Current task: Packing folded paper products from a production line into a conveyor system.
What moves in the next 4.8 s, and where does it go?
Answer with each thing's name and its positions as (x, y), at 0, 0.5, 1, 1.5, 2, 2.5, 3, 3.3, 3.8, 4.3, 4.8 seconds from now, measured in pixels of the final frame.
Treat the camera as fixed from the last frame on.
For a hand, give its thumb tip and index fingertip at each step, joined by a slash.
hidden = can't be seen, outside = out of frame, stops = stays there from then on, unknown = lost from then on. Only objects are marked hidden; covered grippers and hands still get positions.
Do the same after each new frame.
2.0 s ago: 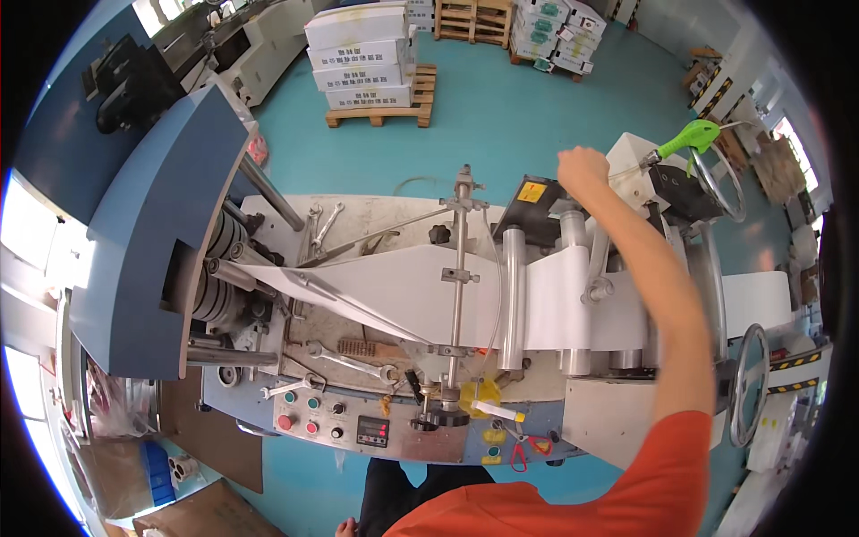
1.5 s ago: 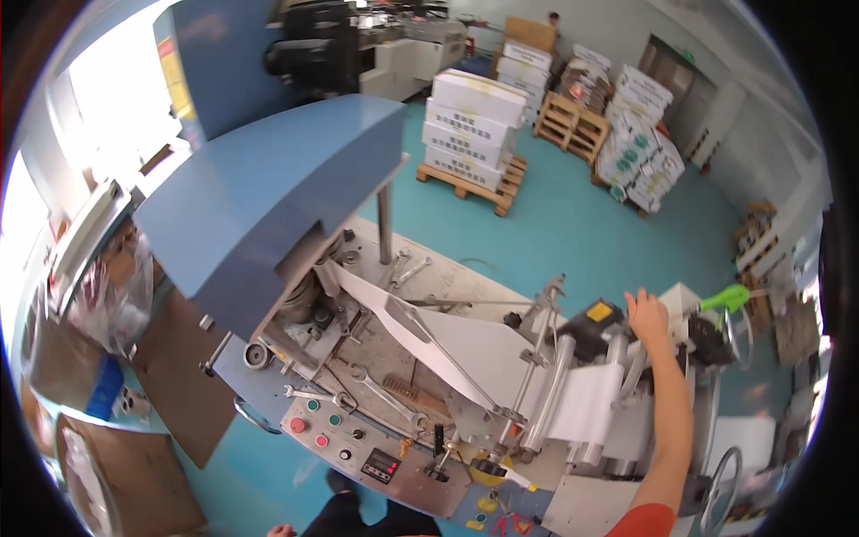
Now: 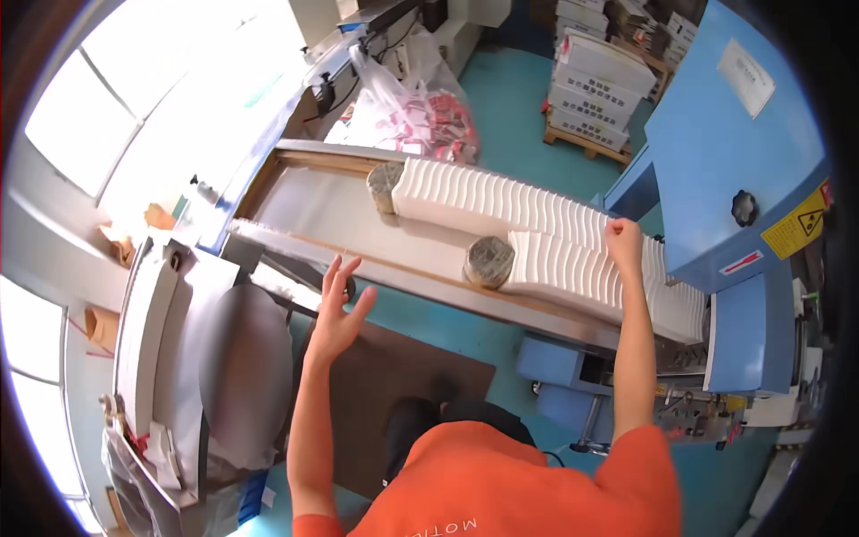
long row of folded white napkins: (503, 208) (490, 215) (430, 196) (387, 181) (212, 254) (173, 352) (187, 354) (190, 343) (189, 340) (189, 334) (189, 331)
gray cylindrical weight: (385, 185) (364, 231) (326, 209) (326, 209) (326, 209) hidden hidden hidden hidden hidden hidden
left hand: (370, 299)/(357, 271) (379, 220)/(385, 225) (337, 158)/(354, 167) (337, 165)/(327, 164) (166, 315)/(167, 310) (168, 418)/(171, 430) (169, 399)/(174, 419) (169, 397)/(163, 421) (173, 391)/(164, 415) (173, 384)/(164, 407) (173, 379)/(164, 402)
right hand: (610, 223)/(610, 225) (616, 244)/(620, 237) (562, 228)/(574, 194) (436, 192)/(456, 181) (248, 245)/(258, 202) (199, 317)/(181, 271) (192, 294)/(201, 283) (206, 265)/(215, 273) (201, 271)/(213, 275) stops

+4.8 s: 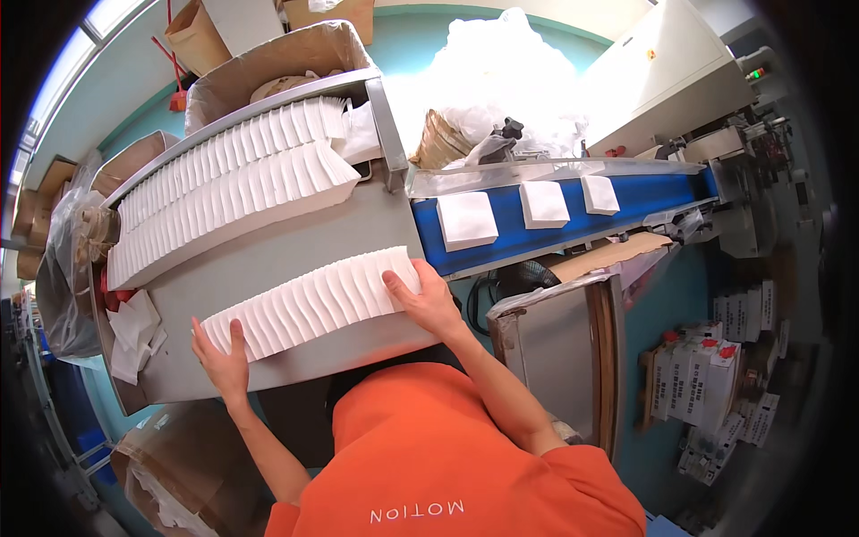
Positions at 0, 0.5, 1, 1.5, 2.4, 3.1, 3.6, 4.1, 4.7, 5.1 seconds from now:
long row of folded white napkins: (313, 303) (318, 299) (324, 294) (327, 292) (328, 293) (330, 287) stops
small stack of white napkins: hidden hidden hidden hidden (432, 241) (580, 186) (580, 186) (580, 186) (580, 186) hidden
small stack of white napkins: hidden hidden hidden hidden hidden hidden (426, 228) (585, 186) stops
small stack of white napkins: hidden hidden hidden hidden hidden hidden hidden (422, 267) (603, 191) (603, 191)
small stack of white napkins: hidden hidden hidden hidden hidden hidden hidden hidden (432, 248) (570, 195)
left hand: (232, 321)/(192, 317) (242, 316)/(198, 312) (249, 310)/(205, 306) (261, 306)/(213, 299) (271, 299)/(221, 293) (276, 296)/(226, 289) unknown
right hand: (398, 268)/(406, 264) (406, 267)/(411, 264) (408, 267)/(414, 264) (407, 265)/(415, 264) (436, 261)/(431, 261) (415, 275)/(404, 285) (438, 249)/(429, 256) (428, 263)/(420, 264) (433, 262)/(423, 263) (401, 275)/(392, 278)

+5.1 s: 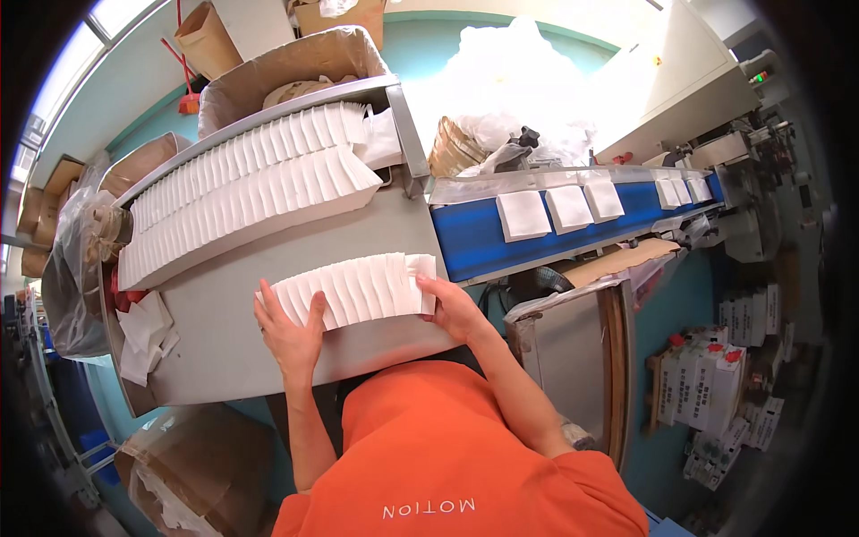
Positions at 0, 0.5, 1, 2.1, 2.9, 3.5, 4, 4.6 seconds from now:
long row of folded white napkins: (342, 291) (343, 288) (354, 285) (363, 278) (351, 277) (371, 272) (369, 276) (384, 274)
small stack of white napkins: hidden hidden hidden hidden (419, 247) (573, 183) stops
small stack of white napkins: hidden hidden hidden hidden hidden hidden (451, 237) (517, 215)
left hand: (322, 295)/(261, 281) (341, 296)/(274, 275) (349, 297)/(286, 271) (377, 298)/(313, 262) (388, 296)/(335, 253) (393, 296)/(350, 250) stops
right hand: (419, 279)/(409, 283) (418, 268)/(407, 271) (404, 273)/(401, 275) (405, 275)/(402, 274) (438, 267)/(429, 268) (444, 256)/(433, 265) (437, 261)/(431, 266) (450, 251)/(436, 263)

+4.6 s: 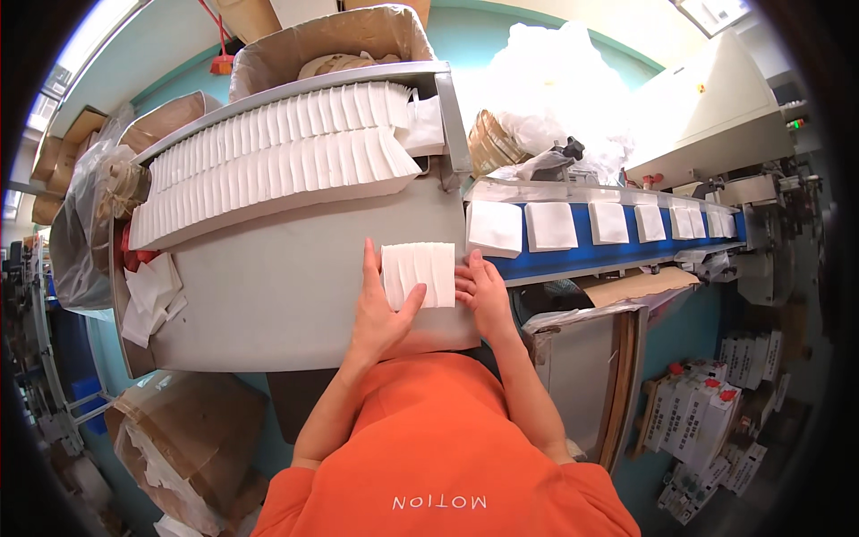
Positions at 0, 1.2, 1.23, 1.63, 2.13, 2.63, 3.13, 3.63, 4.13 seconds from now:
long row of folded white napkins: (419, 274) (408, 274) (406, 274) (427, 274) (364, 264) (397, 267) (501, 244) (592, 305) hidden
gray cylindrical weight: hidden hidden hidden hidden hidden hidden (563, 457) (563, 457) (582, 493)
small stack of white napkins: hidden (442, 277) (444, 281) (549, 225) (549, 225) (549, 225) (549, 225) (549, 225) hidden
small stack of white napkins: hidden hidden hidden hidden (451, 274) (616, 226) (616, 226) (616, 226) hidden
left hand: (422, 288)/(373, 240) (427, 290)/(392, 247) (426, 289)/(392, 247) (431, 290)/(406, 252) (344, 268)/(367, 254) (371, 265)/(406, 258) (431, 257)/(437, 254) (536, 426)/(564, 412) (579, 496)/(597, 478)
right hand: (478, 252)/(461, 260) (436, 276)/(429, 279) (443, 276)/(435, 278) (436, 266)/(428, 264) (457, 285)/(450, 282) (471, 259)/(455, 246) (516, 262)/(507, 258) (539, 467)/(546, 463) (565, 516)/(574, 518)

